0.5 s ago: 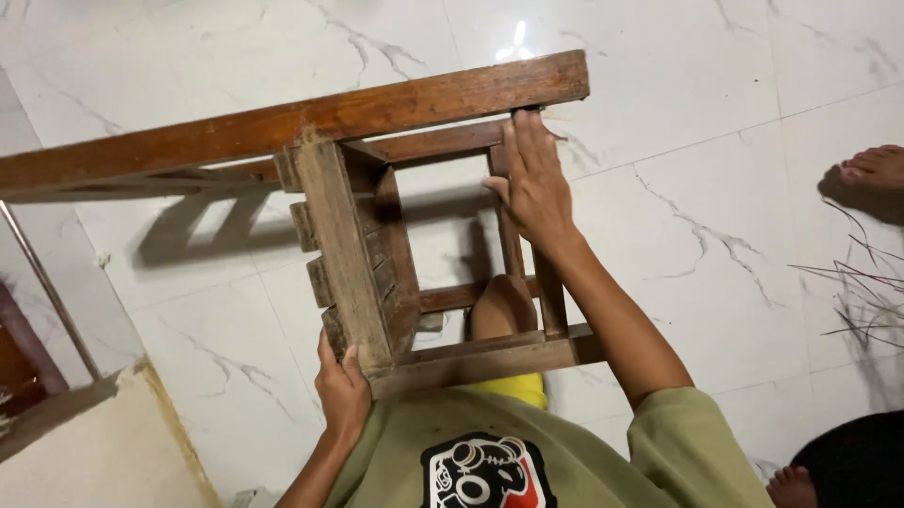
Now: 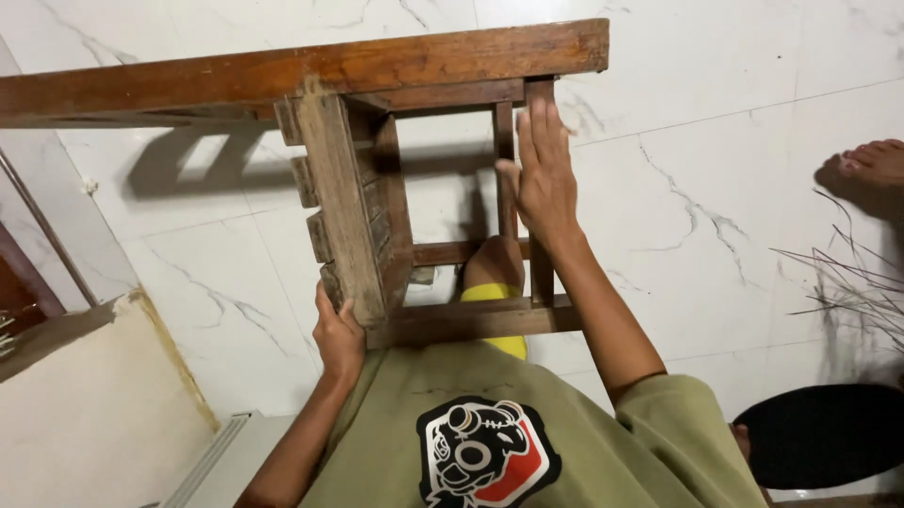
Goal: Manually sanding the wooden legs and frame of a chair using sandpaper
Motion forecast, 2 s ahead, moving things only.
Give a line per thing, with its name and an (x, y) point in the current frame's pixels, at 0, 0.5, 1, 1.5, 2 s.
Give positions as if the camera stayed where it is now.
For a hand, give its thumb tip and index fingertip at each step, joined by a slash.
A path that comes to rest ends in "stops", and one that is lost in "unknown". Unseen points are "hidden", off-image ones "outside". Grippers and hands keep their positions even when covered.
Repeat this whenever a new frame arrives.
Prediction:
small piece of sandpaper: (547, 130) (538, 136) (531, 138) (532, 115) (538, 125)
right hand: (495, 171)/(522, 121) (492, 180)/(518, 127) (505, 176)/(513, 135) (516, 145)/(517, 112) (510, 162)/(520, 125)

